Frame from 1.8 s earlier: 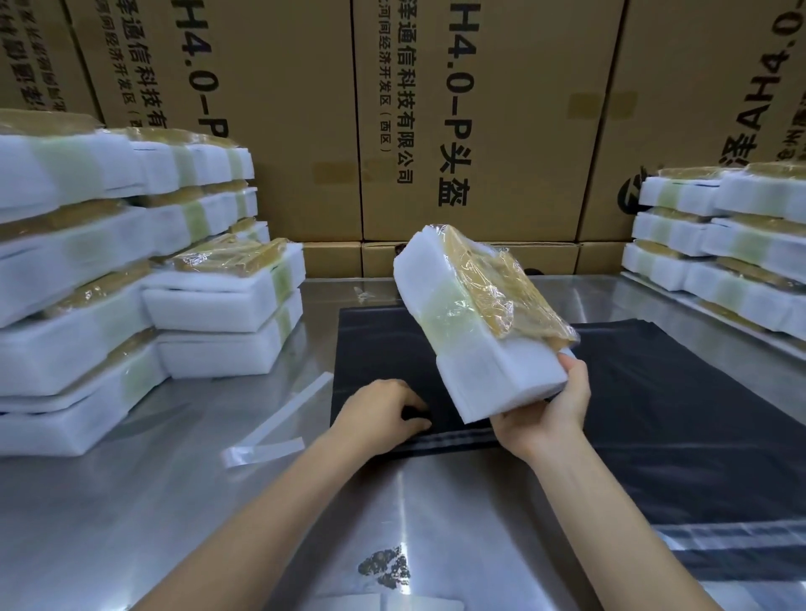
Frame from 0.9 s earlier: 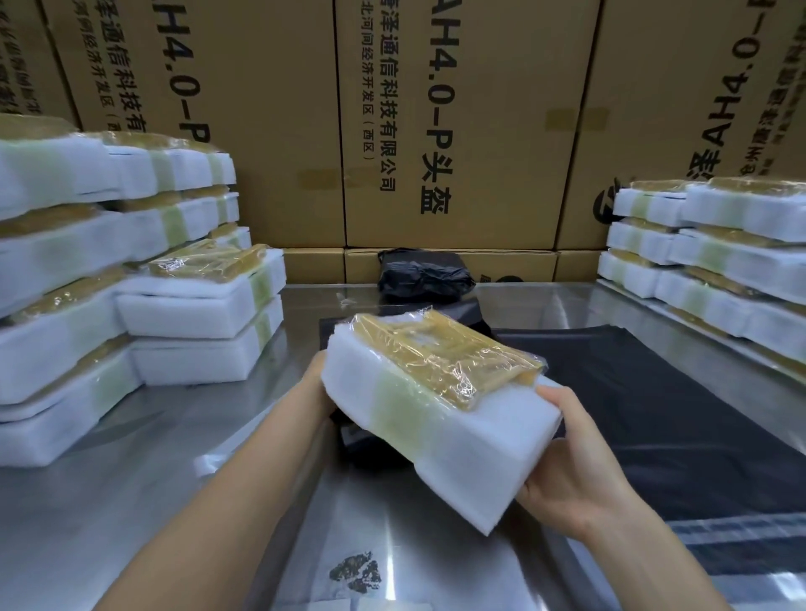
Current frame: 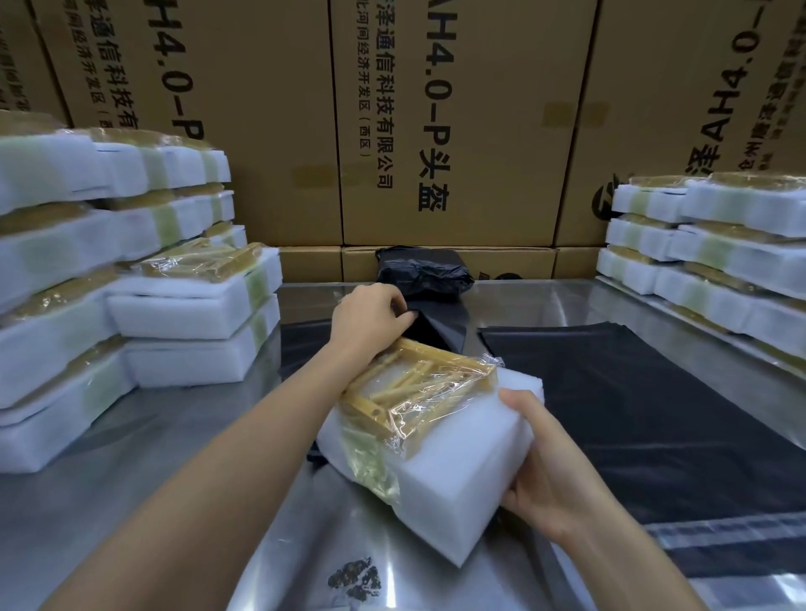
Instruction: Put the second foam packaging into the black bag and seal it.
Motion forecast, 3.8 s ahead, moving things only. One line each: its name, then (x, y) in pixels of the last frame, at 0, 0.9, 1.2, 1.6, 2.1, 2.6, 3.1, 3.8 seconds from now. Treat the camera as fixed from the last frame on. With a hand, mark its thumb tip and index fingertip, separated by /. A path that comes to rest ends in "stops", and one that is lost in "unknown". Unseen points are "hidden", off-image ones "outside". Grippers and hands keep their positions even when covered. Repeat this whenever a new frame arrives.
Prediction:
white foam package with wooden frame: (432, 438) (467, 410) (457, 416) (462, 423) (469, 402) (449, 419) (456, 407) (406, 405)
black plastic mailer bag: (426, 330) (360, 396) (331, 356) (335, 364) (364, 395) (344, 353) (440, 318) (419, 304)
left hand: (412, 306)/(404, 308) (416, 317)/(424, 305) (434, 314)/(447, 306) (455, 334)/(470, 325) (389, 332)/(404, 320) (462, 331)/(466, 327) (424, 340)/(432, 336) (395, 276)/(420, 266)
right hand: (489, 390)/(463, 397) (511, 388)/(503, 388) (495, 388)/(494, 395) (494, 392)/(489, 392) (503, 387)/(496, 381) (471, 396)/(476, 398) (480, 387)/(506, 397) (416, 382)/(468, 369)

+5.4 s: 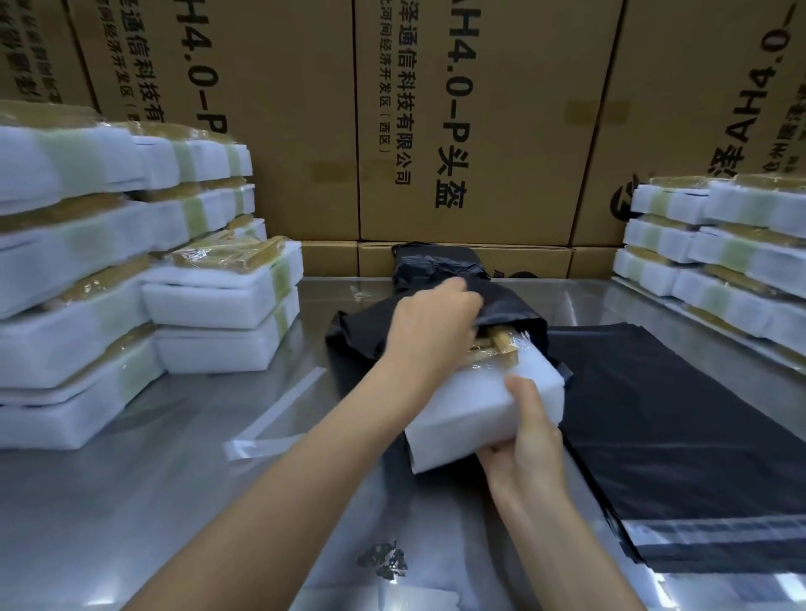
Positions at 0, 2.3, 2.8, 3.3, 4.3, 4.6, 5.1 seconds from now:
black plastic mailer bag: (485, 315) hidden hidden (431, 380) (432, 397) (433, 387) (430, 384)

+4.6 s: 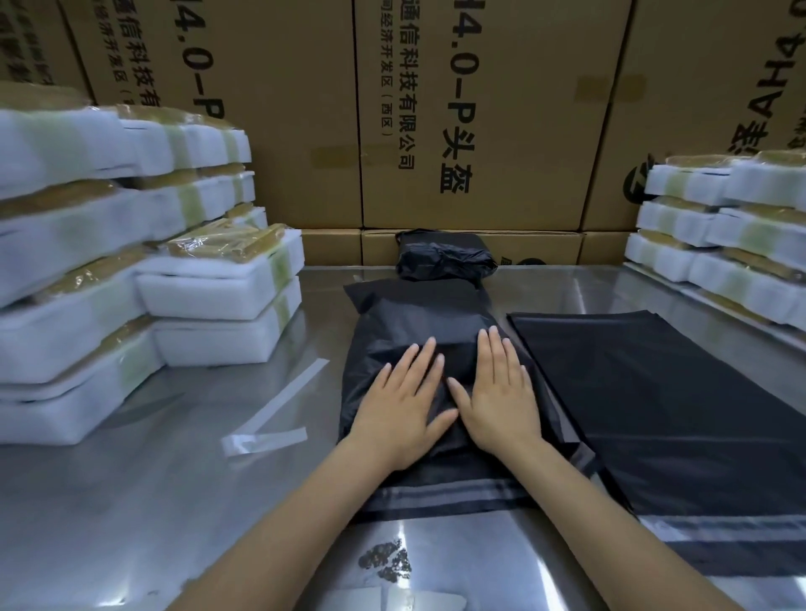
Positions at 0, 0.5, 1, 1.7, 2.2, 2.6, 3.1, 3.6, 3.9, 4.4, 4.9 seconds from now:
black plastic mailer bag: (438, 378) (434, 370) (426, 358) (429, 350) (431, 350) (435, 355) (434, 355) (433, 351) (431, 353) (429, 365) (425, 363)
translucent adhesive backing strip: (443, 494) (443, 494) (443, 494) (443, 494) (443, 494) (443, 494) (443, 494) (443, 494) (443, 494) (443, 494) (464, 437)
left hand: (452, 398)/(442, 346) (420, 387)/(397, 383) (427, 377)/(414, 373) (365, 389)/(361, 359) (341, 391)/(343, 379) (326, 401)/(343, 363) (397, 409)/(400, 355) (396, 391)/(378, 365) (351, 362)/(360, 379) (348, 428)/(340, 431) (344, 419)/(350, 419)
right hand: (452, 371)/(487, 325) (503, 347)/(509, 340) (449, 362)/(454, 377) (485, 374)/(510, 370) (529, 391)/(523, 371) (551, 393)/(536, 367) (460, 377)/(453, 355) (515, 379)/(514, 363) (526, 373)/(534, 367) (352, 412)/(357, 412) (323, 404)/(357, 428)

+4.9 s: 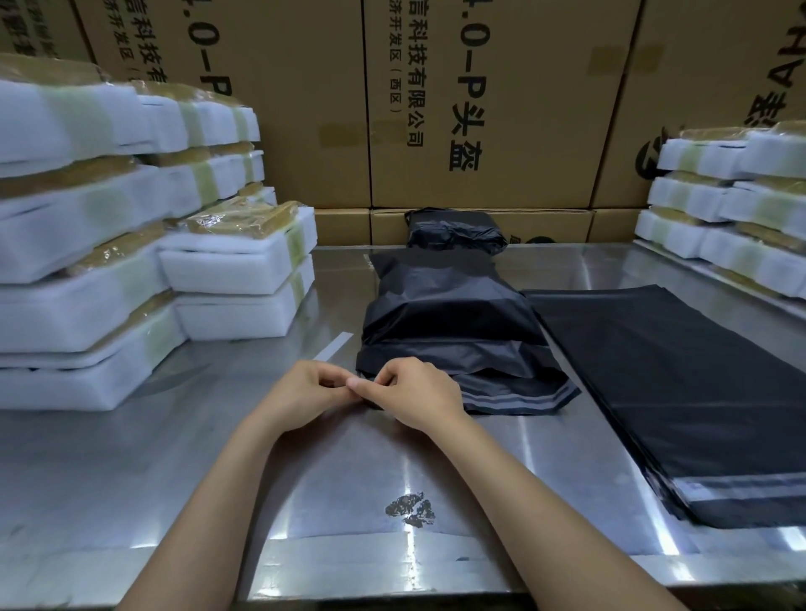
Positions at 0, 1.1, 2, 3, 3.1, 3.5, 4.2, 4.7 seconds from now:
black plastic mailer bag: (451, 328) (447, 327) (472, 329) (487, 319) (487, 319) (487, 319) (465, 328) (455, 317)
translucent adhesive backing strip: (485, 402) (467, 382) (538, 397) (506, 357) (490, 352) (386, 346) (272, 363) (272, 363)
left hand: (365, 389)/(371, 389) (364, 387)/(357, 397) (365, 392)/(356, 405) (414, 359)/(451, 339) (403, 337)/(427, 314) (383, 326)/(397, 318) (364, 350)/(391, 333) (377, 338)/(386, 337)
right hand: (346, 375)/(378, 397) (477, 347)/(479, 351) (518, 397)/(545, 410) (479, 311)/(491, 332) (467, 303)/(473, 323) (417, 291)/(346, 342) (578, 356)/(569, 305) (568, 359)/(529, 347)

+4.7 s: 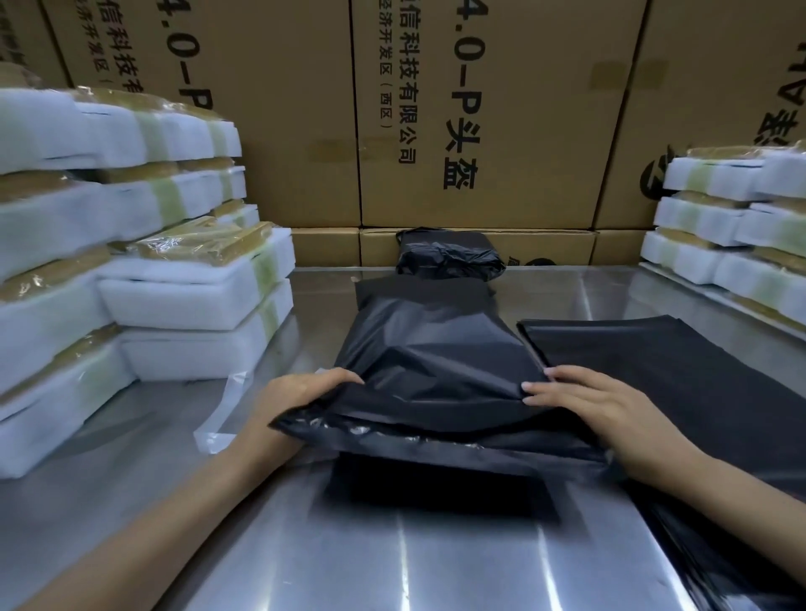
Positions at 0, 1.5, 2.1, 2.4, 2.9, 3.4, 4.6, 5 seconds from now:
black plastic mailer bag: (435, 372) (439, 359) (446, 357) (450, 356) (458, 380) (460, 382) (465, 385) (471, 383)
left hand: (348, 384)/(360, 381) (318, 278)/(326, 306) (371, 334)/(366, 355) (379, 341)/(372, 357) (376, 397)/(383, 376) (418, 294)/(388, 281) (422, 310)/(437, 316) (446, 266)/(408, 267)
right hand: (575, 411)/(528, 395) (556, 273)/(558, 282) (510, 319)/(513, 340) (508, 327)/(516, 349) (520, 355)/(527, 377) (475, 301)/(499, 283) (488, 314)/(486, 317) (489, 314)/(473, 325)

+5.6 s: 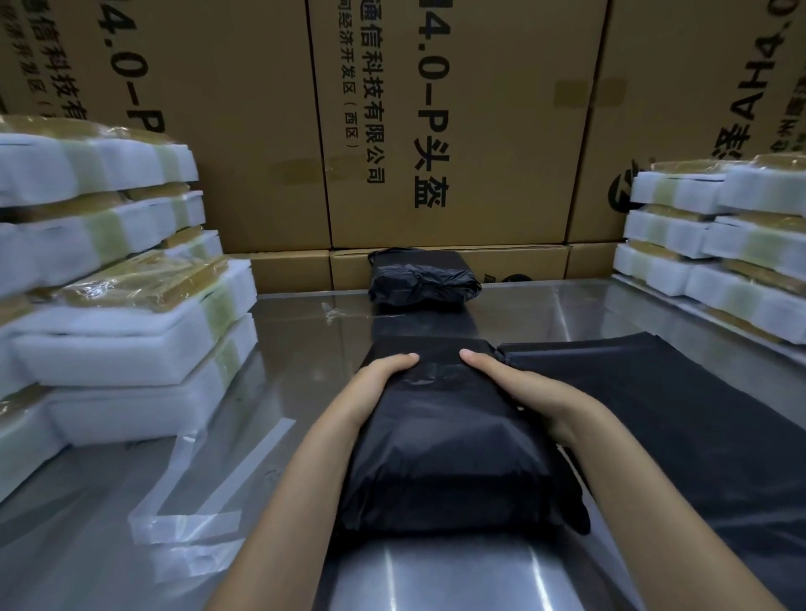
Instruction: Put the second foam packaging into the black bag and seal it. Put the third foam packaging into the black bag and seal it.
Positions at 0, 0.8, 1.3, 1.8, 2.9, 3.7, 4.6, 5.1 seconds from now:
black plastic mailer bag: (451, 435) (440, 159) (417, 236) stops
black plastic mailer bag: (693, 441) (693, 441) (693, 441) (693, 441) (693, 441) (617, 512) (425, 449) (404, 428)
left hand: (421, 358)/(430, 365) (395, 334)/(392, 322) (405, 326)/(411, 321) (413, 326)/(419, 325) (403, 370)/(421, 364) (490, 478)/(481, 449) (441, 488)/(414, 433) (327, 381)/(302, 364)
right hand: (456, 354)/(461, 384) (434, 198)/(454, 108) (419, 252)/(395, 215) (406, 262)/(426, 221) (470, 377)/(484, 357) (439, 404)/(440, 415) (448, 446)/(464, 413) (424, 449)/(434, 417)

